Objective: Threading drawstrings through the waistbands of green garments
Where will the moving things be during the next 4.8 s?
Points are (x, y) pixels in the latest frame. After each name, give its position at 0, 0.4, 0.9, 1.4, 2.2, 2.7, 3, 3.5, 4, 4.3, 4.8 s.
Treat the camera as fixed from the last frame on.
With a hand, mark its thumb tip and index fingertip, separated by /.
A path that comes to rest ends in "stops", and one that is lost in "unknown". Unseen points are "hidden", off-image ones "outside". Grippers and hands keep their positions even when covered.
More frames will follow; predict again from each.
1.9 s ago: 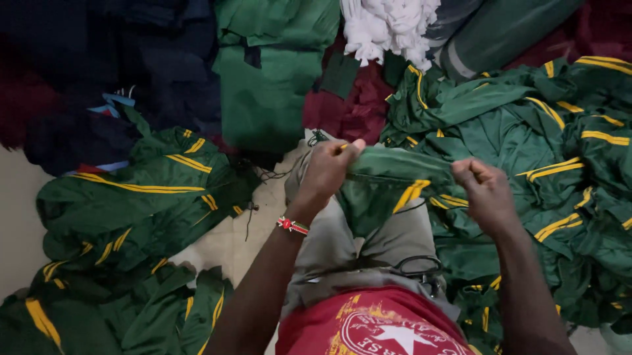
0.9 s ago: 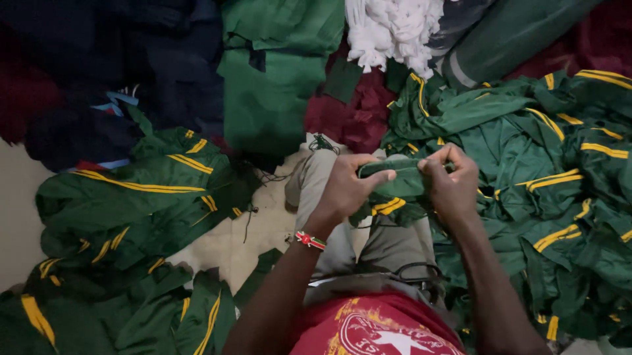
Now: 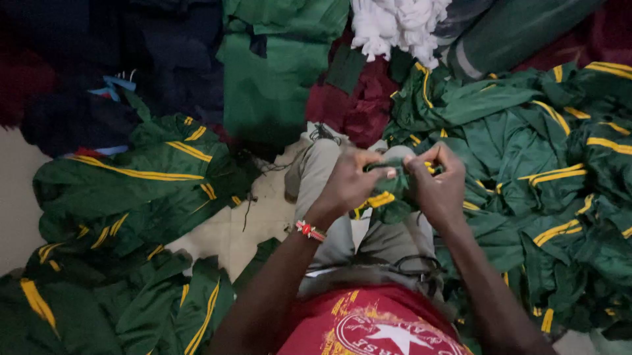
green trousers with yellow stripes: (393, 191) (408, 188) (407, 187) (410, 169) (395, 182) (399, 181) (403, 183) (410, 181) (416, 169) (410, 169) (396, 181)
left hand: (392, 167)/(392, 171) (417, 152)/(408, 165) (399, 148)/(396, 158) (408, 144)/(396, 165) (374, 164)/(386, 153) (372, 164)/(381, 145) (389, 169)/(396, 164) (409, 150)/(407, 162) (405, 149)/(394, 162) (379, 155)/(362, 185) (391, 143)/(397, 145)
right hand: (412, 154)/(417, 162) (449, 144)/(424, 159) (442, 172)/(460, 174) (426, 187)/(445, 121) (427, 149)/(428, 156) (410, 146)/(421, 142) (427, 149)/(432, 159) (453, 143)/(428, 167) (440, 155)/(448, 156) (454, 172)/(464, 142) (405, 144)/(410, 131)

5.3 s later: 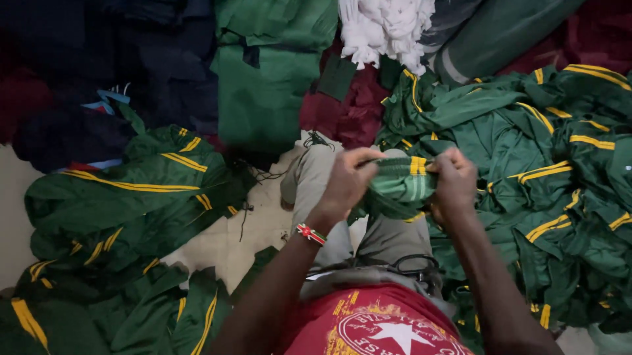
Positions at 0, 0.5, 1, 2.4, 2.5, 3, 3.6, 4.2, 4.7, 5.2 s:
green trousers with yellow stripes: (399, 185) (402, 185) (408, 194) (410, 208) (411, 201) (397, 174) (402, 170) (406, 174) (407, 165) (399, 165)
left hand: (382, 171)/(388, 162) (376, 169)/(388, 157) (398, 177)/(403, 160) (413, 167)/(417, 173) (406, 166)/(409, 155) (412, 138)/(408, 126) (419, 161)/(410, 136) (405, 181)/(390, 162) (418, 168)/(401, 171) (403, 164)/(380, 180)
right hand: (436, 163)/(442, 163) (428, 161)/(433, 161) (404, 169)/(412, 158) (426, 174)/(423, 176) (419, 167)/(416, 171) (418, 147)/(408, 139) (425, 145)/(403, 140) (476, 131)/(454, 141) (464, 120)/(449, 133) (454, 132)/(448, 137)

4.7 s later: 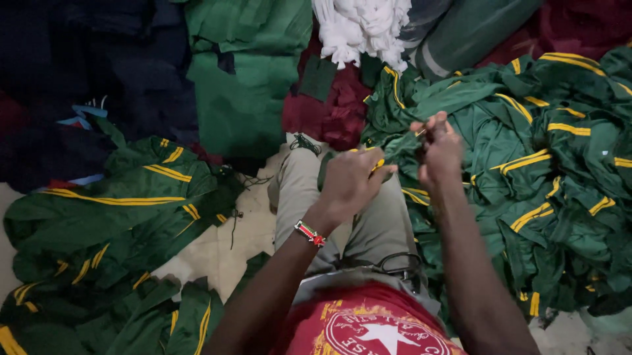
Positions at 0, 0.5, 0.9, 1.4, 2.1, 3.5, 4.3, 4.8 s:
green trousers with yellow stripes: (385, 163) (373, 163) (351, 179) (303, 183) (355, 178) (341, 163) (418, 216) (364, 216)
black-handled scissors: (379, 268) (379, 268) (379, 268) (379, 268) (379, 268) (379, 268) (379, 268) (365, 278)
long thin threading needle: (423, 131) (429, 134) (500, 122) (514, 166) (421, 133) (391, 149) (570, 212) hidden
dark green drawstring cord: hidden (395, 153) (432, 145) hidden hidden hidden hidden (363, 170)
left hand: (393, 165)/(377, 169) (377, 163)/(356, 180) (356, 162)/(337, 180) (285, 147)/(286, 164) (335, 152)/(337, 150) (315, 114)/(321, 116) (353, 149)/(347, 155) (358, 166)/(362, 174)
right hand: (439, 113)/(426, 127) (430, 126)/(425, 131) (481, 120)/(478, 124) (511, 163)/(519, 159) (390, 169)/(420, 153) (370, 173)/(381, 165) (559, 214)/(529, 227) (392, 278)/(399, 270)

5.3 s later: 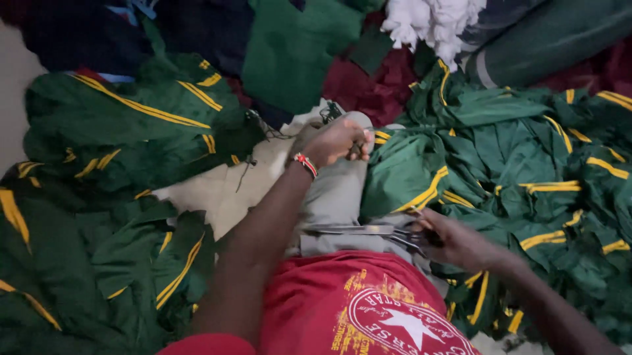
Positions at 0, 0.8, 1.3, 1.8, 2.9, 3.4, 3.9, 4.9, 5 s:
green trousers with yellow stripes: (405, 176) (405, 176) (405, 176) (405, 176) hidden hidden outside (130, 55) (130, 55)
black-handled scissors: (387, 233) (367, 155) (376, 235) (391, 235) stops
long thin threading needle: hidden hidden hidden hidden (369, 170) (365, 174) (389, 155) (448, 105) (448, 104)
dark green drawstring cord: (363, 148) (344, 153) (359, 145) (453, 158) hidden hidden hidden (439, 126) (439, 128)
left hand: (370, 136)/(369, 142) (343, 138)/(347, 145) (363, 130)/(361, 137) (472, 149)/(471, 154) unknown
right hand: (417, 252)/(412, 229) (381, 180)/(400, 174) (410, 255)/(408, 237) (430, 162)/(451, 175) (354, 188)/(354, 199) (352, 189)/(365, 196) (387, 155)/(387, 165) (451, 104)/(452, 101) (448, 104)/(451, 98)

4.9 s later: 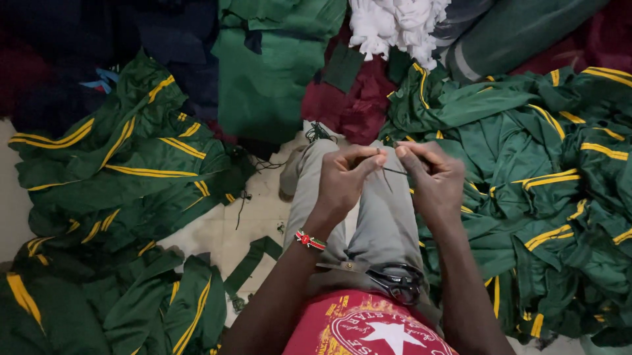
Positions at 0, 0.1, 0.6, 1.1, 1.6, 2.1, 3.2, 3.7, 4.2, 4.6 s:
long thin threading needle: (397, 150) (396, 150) (397, 152) (399, 156) (400, 159) (406, 164) (389, 171) (420, 185) (441, 186) outside
dark green drawstring cord: (393, 171) (393, 172) (393, 176) (394, 176) (394, 180) (397, 184) (435, 170) (425, 203) (453, 191) (431, 199)
left hand: (385, 157)/(382, 148) (389, 159)/(382, 145) (395, 159)/(391, 152) (397, 163)/(394, 157) (400, 164)/(399, 157) (404, 167)/(403, 161) (387, 174)/(394, 173) (412, 183)/(414, 181) (449, 198)/(454, 173) (413, 190)/(398, 208)
right hand: (399, 149)/(400, 145) (396, 150)/(398, 143) (396, 154)/(397, 147) (399, 158)/(399, 155) (399, 161)/(401, 156) (406, 163)/(407, 159) (507, 160)/(517, 148) (433, 187)/(430, 199) (479, 180)/(472, 202) outside

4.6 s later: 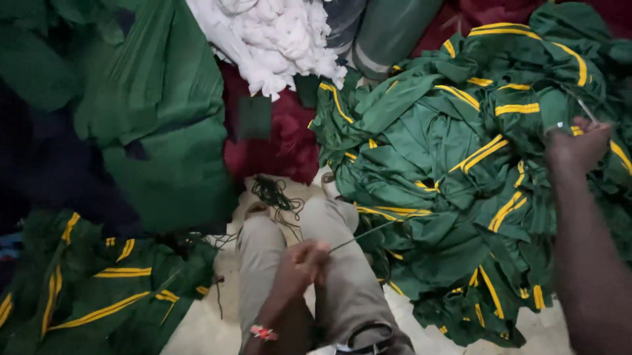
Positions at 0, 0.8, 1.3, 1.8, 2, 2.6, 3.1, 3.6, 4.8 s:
green trousers with yellow stripes: (528, 118) (460, 46) (317, 146) (233, 183) (256, 196) (245, 256) (256, 265) (250, 254) (247, 309)
long thin threading needle: (587, 111) (343, 89) (292, 188) (289, 161) (303, 175) (273, 155) (310, 141) (292, 186) (297, 164)
dark green drawstring cord: (360, 235) (325, 243) (275, 266) (277, 270) (288, 261) hidden hidden hidden hidden
left hand: (328, 248)/(322, 271) (273, 146)/(283, 140) (232, 113)/(231, 106) (211, 136)/(217, 120) (239, 160)/(243, 139) (235, 261)/(212, 226) (188, 262)/(195, 246) (186, 238)/(173, 228) (198, 312)/(209, 258)
right hand: (549, 124)/(581, 123) (370, 91)/(385, 110) (298, 199)/(317, 209) (277, 201)/(313, 186) (291, 204)/(315, 198) (292, 193)/(302, 187) (330, 173)/(336, 169) (304, 220)/(306, 204) (328, 223)/(330, 198)

